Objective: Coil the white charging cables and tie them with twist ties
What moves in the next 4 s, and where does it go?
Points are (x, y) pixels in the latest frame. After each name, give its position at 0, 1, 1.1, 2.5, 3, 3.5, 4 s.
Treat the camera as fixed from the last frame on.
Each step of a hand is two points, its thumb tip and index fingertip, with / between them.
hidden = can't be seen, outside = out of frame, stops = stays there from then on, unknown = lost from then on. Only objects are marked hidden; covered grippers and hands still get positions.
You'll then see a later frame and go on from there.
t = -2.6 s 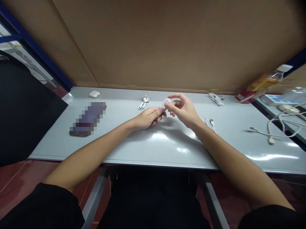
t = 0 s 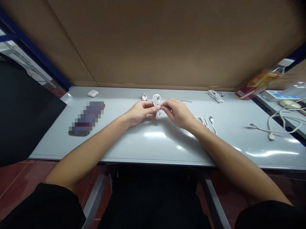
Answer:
white charging cable: (157, 106) (155, 110) (154, 110) (150, 101) stops
white charging cable: (207, 124) (207, 124) (207, 124) (207, 124) (207, 124) (168, 125) (165, 127)
left hand: (161, 107)/(162, 108) (159, 112)/(154, 102) (157, 111)/(154, 105) (153, 109)/(151, 110) (162, 117)/(165, 117) (163, 129)/(162, 124) (153, 132)/(153, 130)
right hand: (163, 107)/(162, 111) (164, 105)/(164, 110) (163, 106)/(164, 111) (187, 104)/(189, 103) (208, 119)/(202, 110) (170, 117)/(170, 114) (175, 122)/(175, 114)

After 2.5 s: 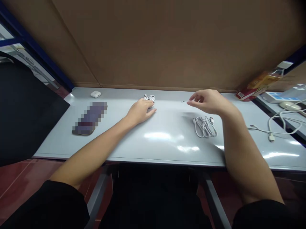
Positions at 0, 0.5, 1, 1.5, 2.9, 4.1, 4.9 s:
white charging cable: (205, 127) (205, 127) (169, 126) (166, 127) (167, 120) stops
left hand: (155, 109)/(153, 111) (163, 117)/(166, 118) (164, 130)/(163, 125) (155, 132)/(154, 130) (164, 116)/(161, 110) (166, 120)/(164, 117) (137, 109)/(139, 107)
right hand: (187, 105)/(190, 104) (208, 120)/(202, 111) (171, 117)/(171, 115) (176, 122)/(176, 115) (169, 120)/(175, 114) (167, 119)/(168, 119) (195, 115)/(195, 115)

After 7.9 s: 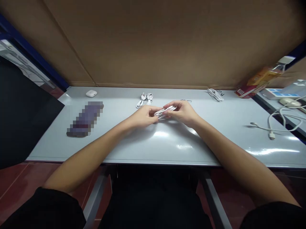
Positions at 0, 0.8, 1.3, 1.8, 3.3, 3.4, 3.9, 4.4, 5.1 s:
white charging cable: (164, 112) (163, 116) (165, 115) (160, 108) (168, 111) (166, 108) (164, 103) stops
left hand: (162, 117)/(165, 115) (164, 113)/(163, 121) (163, 116)/(156, 121) (161, 111)/(153, 116) (170, 107)/(161, 119) (168, 105)/(160, 117) (165, 100)/(160, 107) stops
right hand: (163, 113)/(163, 110) (163, 108)/(165, 118) (165, 103)/(173, 116) (191, 102)/(193, 101) (161, 120)/(158, 109) (161, 116)/(159, 106) (161, 109)/(159, 109) (161, 108)/(161, 112) (163, 107)/(166, 112)

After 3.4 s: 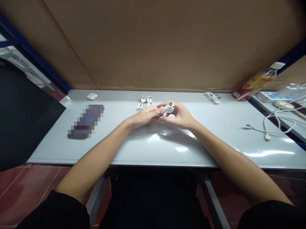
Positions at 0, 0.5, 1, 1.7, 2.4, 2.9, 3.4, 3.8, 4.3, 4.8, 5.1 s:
white charging cable: (165, 111) (163, 105) (162, 105) (163, 105) (163, 104) (162, 106) (161, 104) (164, 105) (162, 108) (161, 102) (164, 102)
left hand: (167, 108)/(159, 119) (163, 103)/(159, 110) (162, 101)/(159, 109) (163, 101)/(159, 108) (163, 101)/(159, 109) (162, 101)/(158, 110) (161, 100)/(157, 109) (163, 102)/(159, 108) (162, 104)/(161, 110) (162, 102)/(160, 108) (165, 103)/(163, 108)
right hand: (161, 119)/(158, 109) (160, 111)/(158, 111) (160, 110)/(160, 114) (162, 110)/(165, 114) (163, 110)/(165, 114) (163, 111)/(164, 118) (163, 108)/(165, 115) (162, 111)/(165, 114) (165, 112)/(167, 120) (165, 106)/(165, 110) (164, 106)/(165, 110)

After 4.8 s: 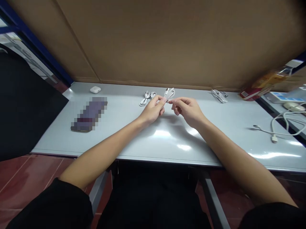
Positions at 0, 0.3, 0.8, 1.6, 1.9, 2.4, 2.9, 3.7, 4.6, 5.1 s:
white charging cable: (166, 97) (170, 98) (173, 98) (170, 100) (169, 101) (158, 115) (162, 108) (165, 108) (164, 103) (163, 101)
white charging cable: (145, 98) (145, 98) (145, 98) (145, 98) (145, 98) (145, 98) (145, 98) (145, 98) (151, 99) (151, 94)
left hand: (167, 98)/(165, 104) (172, 98)/(168, 104) (173, 100)/(173, 102) (170, 103)/(168, 99) (172, 110)/(172, 99) (165, 106)/(153, 111) (165, 103)/(160, 111) (167, 115)/(161, 114) (157, 109)/(161, 107) (154, 108)/(159, 99)
right hand: (171, 102)/(170, 106) (170, 102)/(171, 106) (171, 103)/(174, 107) (170, 105)/(172, 109) (174, 106)/(175, 111) (166, 115)/(168, 122) (168, 112)/(169, 117) (172, 109)/(171, 111) (165, 110)/(162, 108) (165, 108)/(162, 104)

